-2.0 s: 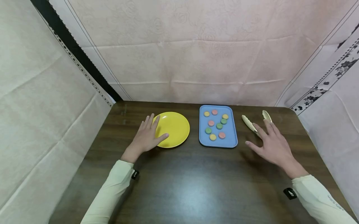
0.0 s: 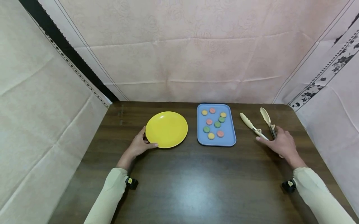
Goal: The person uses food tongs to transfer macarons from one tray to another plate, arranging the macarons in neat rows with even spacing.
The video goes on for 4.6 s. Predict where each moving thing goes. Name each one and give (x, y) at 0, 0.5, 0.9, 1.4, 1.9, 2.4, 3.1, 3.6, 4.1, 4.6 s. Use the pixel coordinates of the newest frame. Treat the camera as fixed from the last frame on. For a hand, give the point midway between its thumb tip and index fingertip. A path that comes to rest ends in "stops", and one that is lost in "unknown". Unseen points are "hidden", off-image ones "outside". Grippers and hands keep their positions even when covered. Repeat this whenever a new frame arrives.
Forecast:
cream and metal food tongs: (264, 129) (264, 129) (264, 129) (265, 128) (267, 126) (264, 127) (252, 133) (246, 136) (243, 136) (243, 137)
right hand: (266, 132) (265, 136) (265, 135) (266, 135) (272, 133) (272, 133) (259, 136) (253, 138) (249, 139) (250, 140)

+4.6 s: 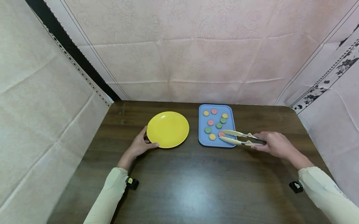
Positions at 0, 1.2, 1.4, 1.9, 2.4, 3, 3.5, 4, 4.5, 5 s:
cream and metal food tongs: (245, 139) (225, 123) (217, 120) (196, 117) (180, 119) (175, 121) (178, 119) (196, 116) (220, 124) (232, 136)
pink macaron: (222, 134) (204, 118) (195, 115) (176, 114) (163, 117) (160, 119) stops
right hand: (251, 142) (233, 126) (224, 122) (202, 120) (187, 121) (181, 122) (184, 121) (203, 119) (226, 126) (238, 139)

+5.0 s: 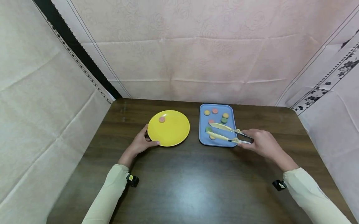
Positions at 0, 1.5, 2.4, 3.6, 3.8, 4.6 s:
cream and metal food tongs: (233, 135) (236, 139) (218, 121) (185, 118) (185, 119) (198, 115)
yellow macaron: (213, 138) (213, 135) (196, 115) (169, 117) stops
right hand: (239, 138) (242, 142) (225, 123) (191, 121) (191, 121) (204, 118)

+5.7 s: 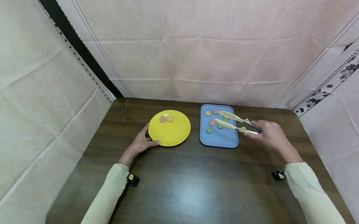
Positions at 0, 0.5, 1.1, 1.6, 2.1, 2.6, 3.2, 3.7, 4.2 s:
cream and metal food tongs: (240, 124) (241, 129) (241, 132) (241, 133) (241, 131) (236, 125) (215, 116) (200, 115) (194, 119)
green macaron: (220, 127) (220, 127) (220, 127) (221, 125) (220, 122) (215, 117) (196, 111) (181, 112) (177, 116)
right hand: (247, 128) (247, 133) (247, 137) (246, 137) (247, 135) (242, 129) (222, 121) (206, 119) (200, 122)

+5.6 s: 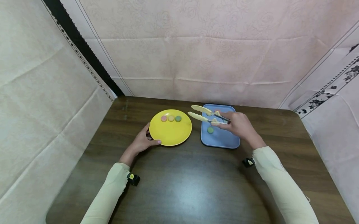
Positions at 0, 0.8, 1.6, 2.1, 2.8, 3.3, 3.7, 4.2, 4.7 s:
cream and metal food tongs: (211, 116) (232, 130) (232, 136) (232, 136) (219, 125) (204, 118) (189, 119) (181, 125) (182, 124)
green macaron: (210, 130) (210, 130) (210, 130) (211, 129) (199, 119) (183, 113) (170, 117) (163, 123) (163, 124)
right hand: (217, 119) (239, 133) (237, 140) (237, 140) (226, 128) (210, 121) (195, 122) (187, 127) (188, 126)

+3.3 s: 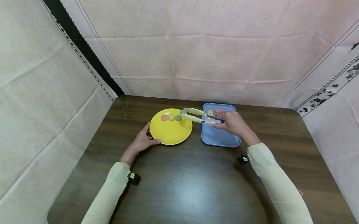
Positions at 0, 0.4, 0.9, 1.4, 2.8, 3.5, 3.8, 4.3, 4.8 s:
cream and metal food tongs: (204, 117) (190, 118) (181, 124) (182, 123) (231, 123) (232, 128) (232, 128) (232, 127) (232, 121)
green macaron: (183, 113) (170, 116) (164, 122) stops
pink macaron: (214, 122) (214, 122) (214, 122) (214, 122) (214, 122) (214, 122) (214, 121) (214, 120) (213, 113)
right hand: (210, 120) (196, 122) (187, 126) (188, 125) (237, 127) (238, 132) (238, 133) (238, 131) (239, 125)

